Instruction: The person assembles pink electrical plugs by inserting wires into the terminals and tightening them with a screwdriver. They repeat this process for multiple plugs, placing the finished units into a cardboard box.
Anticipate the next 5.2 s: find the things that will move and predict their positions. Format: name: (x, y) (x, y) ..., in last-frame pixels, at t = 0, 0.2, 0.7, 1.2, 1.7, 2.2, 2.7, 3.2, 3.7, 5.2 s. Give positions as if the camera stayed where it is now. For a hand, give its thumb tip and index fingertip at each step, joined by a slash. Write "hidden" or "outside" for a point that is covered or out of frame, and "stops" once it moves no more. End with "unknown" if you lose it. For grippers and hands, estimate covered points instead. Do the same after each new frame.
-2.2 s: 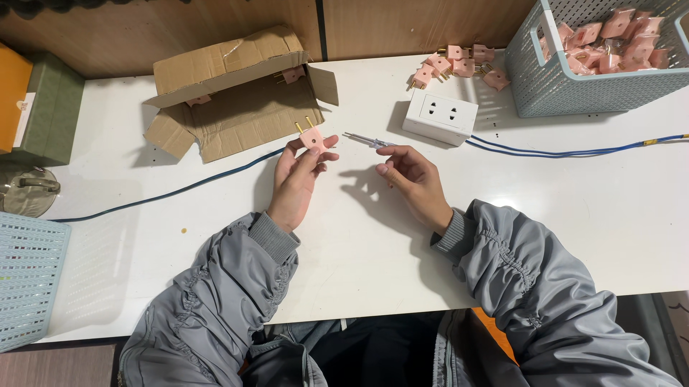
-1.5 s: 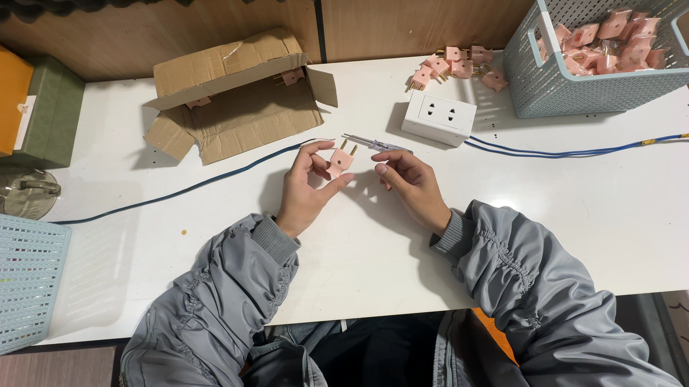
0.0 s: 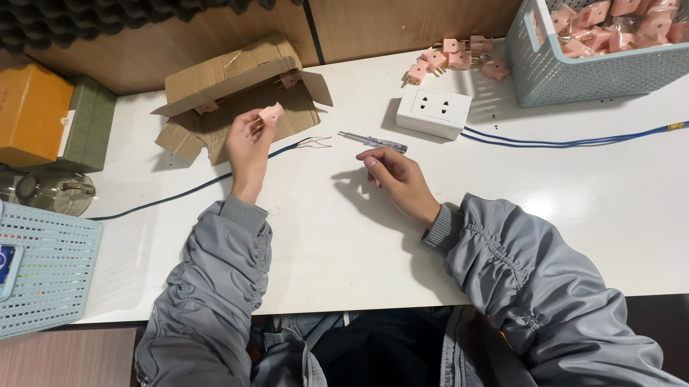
pink two-pin plug: (271, 113) (281, 95) (282, 107) (275, 102) (270, 92) hidden hidden hidden hidden hidden
left hand: (274, 121)/(262, 112) (280, 102)/(268, 93) (279, 115)/(271, 99) (273, 108)/(261, 94) (280, 99)/(270, 91) (288, 95)/(274, 88) (292, 91)/(277, 85) (295, 86)/(271, 76) (288, 94)/(270, 78) unknown

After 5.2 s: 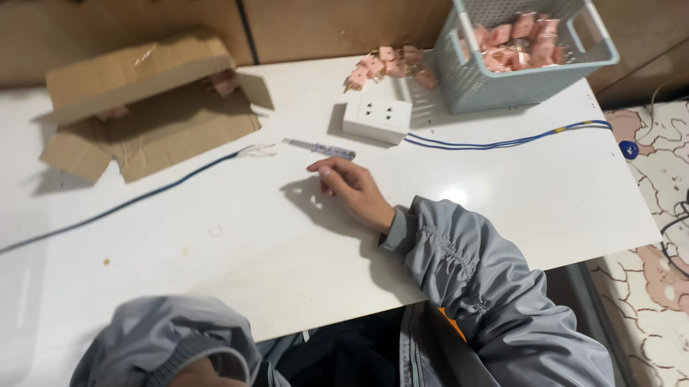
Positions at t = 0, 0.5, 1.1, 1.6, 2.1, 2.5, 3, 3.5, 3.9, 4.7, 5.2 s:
pink two-pin plug: (357, 77) (357, 77) (341, 107) (324, 138) (286, 149) (259, 141) (276, 152) (280, 149) stops
clear-handled tester screwdriver: (320, 148) (320, 148) (320, 148) (320, 148) (320, 148) (329, 150) (323, 167) stops
right hand: (323, 169)/(311, 169) (337, 159)/(325, 156) (347, 86)/(363, 78) (327, 141)/(328, 116) (330, 161)/(326, 137) (331, 159)/(334, 149) (327, 173)/(326, 163) (326, 174)/(324, 166) (326, 173)/(324, 164) (323, 168)/(320, 169) (327, 173)/(321, 162)

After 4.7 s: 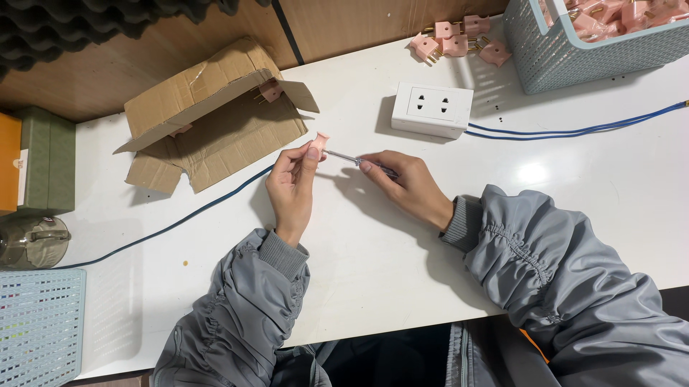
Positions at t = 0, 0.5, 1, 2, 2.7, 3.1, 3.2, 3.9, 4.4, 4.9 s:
right hand: (364, 164)/(361, 162) (369, 167)/(362, 156) (365, 171)/(363, 162) (366, 172)/(363, 162) (364, 168)/(361, 158) (367, 170)/(365, 162) (366, 169)/(364, 159) (367, 168)/(360, 142) (366, 166)/(363, 156) (365, 169)/(364, 159)

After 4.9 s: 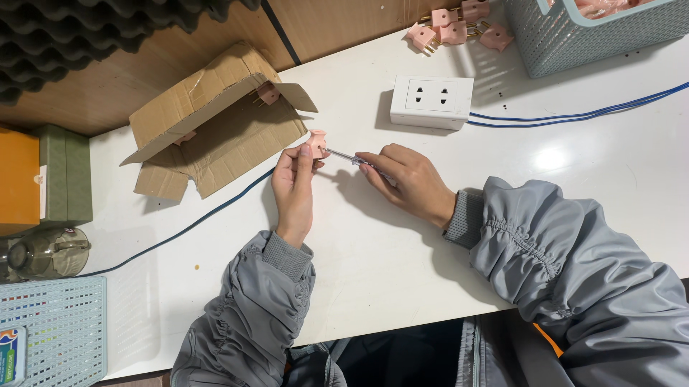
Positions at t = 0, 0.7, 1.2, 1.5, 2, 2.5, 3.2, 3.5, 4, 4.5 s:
pink two-pin plug: (317, 144) (317, 143) (312, 142) (311, 143) (312, 144) (313, 143) (333, 157) (324, 148) (330, 161) (331, 153)
clear-handled tester screwdriver: (360, 161) (362, 158) (359, 155) (357, 153) (361, 152) (362, 151) (376, 133) (372, 133) stops
left hand: (306, 148)/(313, 150) (310, 150)/(313, 148) (303, 149)/(309, 148) (302, 147)/(308, 148) (301, 148)/(309, 149) (307, 149)/(308, 148) (339, 169)/(320, 142) (325, 158)/(309, 133) (334, 170)/(329, 147) (324, 166)/(339, 156)
right hand: (365, 166)/(363, 156) (366, 166)/(361, 144) (365, 165)/(360, 148) (369, 160)/(363, 145) (371, 158)/(363, 137) (371, 155)/(362, 144) (377, 149)/(379, 132) (377, 142)/(380, 129) stops

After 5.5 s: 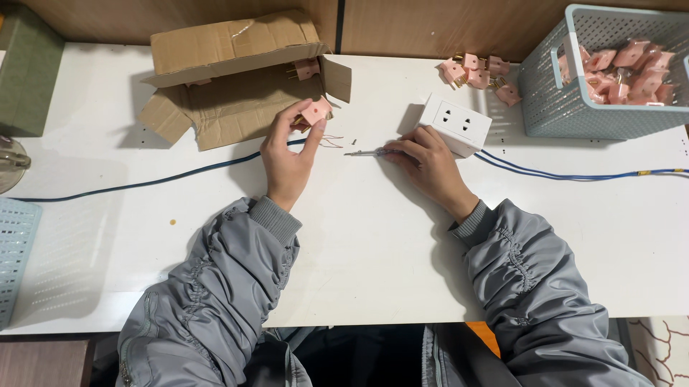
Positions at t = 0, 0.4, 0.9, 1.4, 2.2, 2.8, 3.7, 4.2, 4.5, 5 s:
pink two-pin plug: (315, 112) (320, 116) (364, 148) (376, 164) (366, 163) (341, 133) (346, 136) (348, 137) (348, 138) (361, 150)
clear-handled tester screwdriver: (380, 153) (398, 148) (411, 155) (412, 152) (412, 152) (412, 152) (413, 141) (412, 148) (417, 159) (419, 155)
pink plug cover: hidden hidden hidden hidden (384, 171) (385, 168) (402, 128) stops
left hand: (321, 123)/(306, 102) (326, 127)/(311, 102) (365, 161)/(356, 118) (371, 176)/(387, 155) (369, 176)/(368, 145) (346, 145)/(334, 114) (347, 146)/(330, 112) (348, 148)/(332, 113) (349, 148)/(333, 113) (362, 159)/(357, 130)
right hand: (387, 155)/(388, 148) (405, 152)/(406, 145) (397, 157)/(399, 143) (372, 176)/(381, 155) (383, 174)/(382, 144) (385, 175)/(382, 157) (404, 158)/(411, 141) (413, 156)/(415, 149) (420, 164)/(423, 158) (419, 164)/(422, 154)

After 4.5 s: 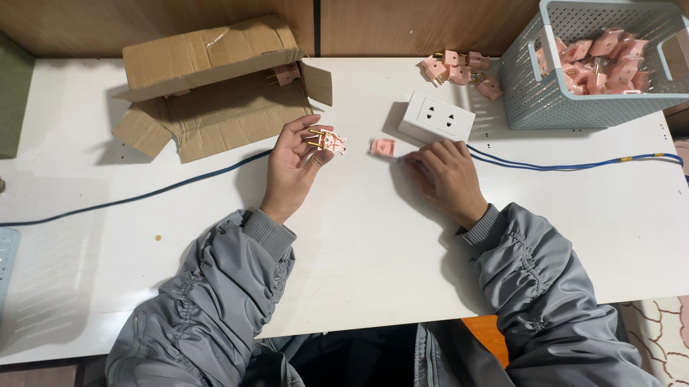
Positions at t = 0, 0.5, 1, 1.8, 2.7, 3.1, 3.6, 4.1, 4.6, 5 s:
pink two-pin plug: (332, 142) (345, 153) (349, 179) (350, 206) stops
clear-handled tester screwdriver: (403, 160) (403, 156) (428, 155) (426, 170) (386, 191) (370, 191) (347, 193) (359, 189) (374, 182) (370, 184)
left hand: (333, 152)/(316, 118) (347, 163)/(341, 134) (347, 181)/(341, 130) (360, 225)/(355, 193) (357, 214)/(347, 202) (359, 213)/(345, 202) (360, 218)/(344, 208) (362, 217)/(348, 206) stops
right hand: (407, 164)/(409, 158) (405, 164)/(407, 154) (419, 156)/(421, 149) (414, 178)/(419, 163) (388, 203)/(413, 185) (375, 206)/(382, 182) (366, 210)/(356, 193) (372, 203)/(365, 178) (380, 199)/(365, 182) (372, 201)/(371, 178)

